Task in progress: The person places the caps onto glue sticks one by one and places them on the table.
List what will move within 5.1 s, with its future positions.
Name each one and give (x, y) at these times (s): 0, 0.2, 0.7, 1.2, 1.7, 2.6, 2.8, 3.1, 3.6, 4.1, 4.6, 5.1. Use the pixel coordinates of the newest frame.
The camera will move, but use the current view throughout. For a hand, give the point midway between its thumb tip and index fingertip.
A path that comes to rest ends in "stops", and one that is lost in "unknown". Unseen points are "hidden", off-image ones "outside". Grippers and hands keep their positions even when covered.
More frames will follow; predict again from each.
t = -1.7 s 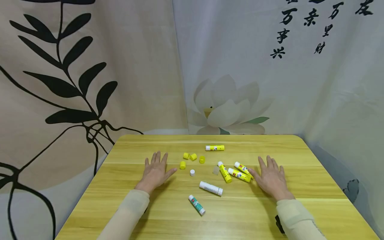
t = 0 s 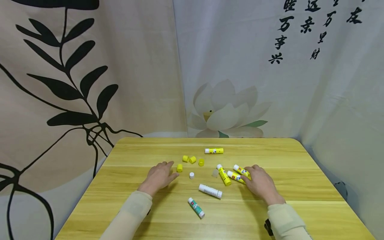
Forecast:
left hand: (173, 168) (173, 168) (173, 169) (174, 172) (174, 173) (174, 174) (175, 173) (176, 172) (179, 173) (181, 171) stops
right hand: (241, 173) (241, 175) (239, 178) (237, 179) (237, 181) (240, 180) (240, 179) (240, 178) (238, 179) (236, 178) stops

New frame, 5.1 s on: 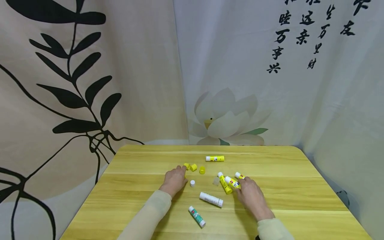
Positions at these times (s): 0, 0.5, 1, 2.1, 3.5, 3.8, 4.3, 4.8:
yellow glue stick: (234, 184) (234, 185) (233, 184) (233, 183) (224, 180) (221, 180) (218, 181) (217, 181)
yellow glue stick cap: hidden hidden hidden (181, 172) (198, 174) (202, 175) (205, 176) (206, 177)
left hand: (184, 177) (182, 175) (179, 175) (179, 171) (196, 172) (199, 172) (202, 173) (203, 175)
right hand: (234, 187) (235, 188) (235, 187) (233, 184) (224, 181) (221, 181) (218, 182) (217, 183)

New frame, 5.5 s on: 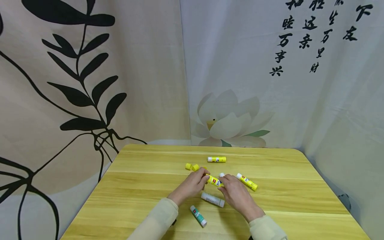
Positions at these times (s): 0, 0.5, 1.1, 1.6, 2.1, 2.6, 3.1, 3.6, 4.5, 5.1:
yellow glue stick: (217, 182) (215, 184) (215, 184) (214, 183) (220, 180) (229, 172) (239, 169) (251, 166) (257, 167) (255, 167)
yellow glue stick cap: (209, 178) (209, 179) (209, 180) (207, 179) (213, 176) (223, 166) (235, 162) (247, 161) (255, 161) (253, 160)
left hand: (208, 176) (208, 179) (208, 180) (207, 179) (201, 177) (191, 175) (185, 173) (179, 175) (176, 176) (176, 178)
right hand: (216, 183) (214, 187) (215, 188) (215, 186) (220, 184) (228, 177) (238, 173) (249, 171) (256, 172) (253, 172)

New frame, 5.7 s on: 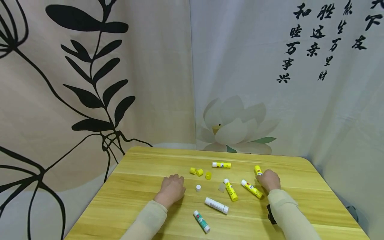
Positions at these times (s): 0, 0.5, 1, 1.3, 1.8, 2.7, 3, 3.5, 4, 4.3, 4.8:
right hand: (258, 179) (256, 181) (256, 181) (256, 181) (257, 182) (261, 177) (260, 178) (257, 180) (253, 184) (252, 187) (250, 190)

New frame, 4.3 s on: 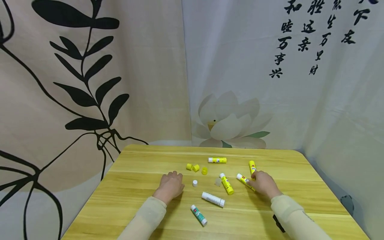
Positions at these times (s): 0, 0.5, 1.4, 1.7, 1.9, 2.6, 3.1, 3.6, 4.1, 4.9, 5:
left hand: (179, 183) (179, 183) (178, 183) (178, 183) (178, 183) (177, 182) (177, 179) (178, 177) (179, 175) (183, 170) (183, 170)
right hand: (247, 180) (245, 184) (246, 185) (246, 184) (246, 184) (244, 184) (243, 183) (242, 184) stops

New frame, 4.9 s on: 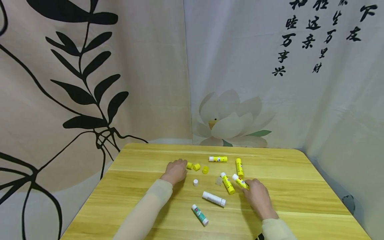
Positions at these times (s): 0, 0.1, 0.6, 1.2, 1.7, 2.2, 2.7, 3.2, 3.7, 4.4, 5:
yellow glue stick: (241, 183) (241, 182) (241, 183) (241, 183) (241, 183) (241, 183) (242, 182) (240, 181) (240, 181) (237, 181) (232, 179)
yellow glue stick cap: (190, 166) (190, 166) (191, 166) (192, 166) (191, 167) (186, 169) (185, 167) (190, 167) (195, 168) (202, 169) (208, 173)
left hand: (183, 169) (184, 169) (187, 166) (187, 166) (186, 169) (183, 170) (183, 169) (188, 168) (194, 168) (201, 170) (206, 173)
right hand: (241, 186) (241, 186) (241, 186) (242, 186) (241, 187) (241, 187) (241, 185) (240, 185) (239, 185) (237, 184) (233, 182)

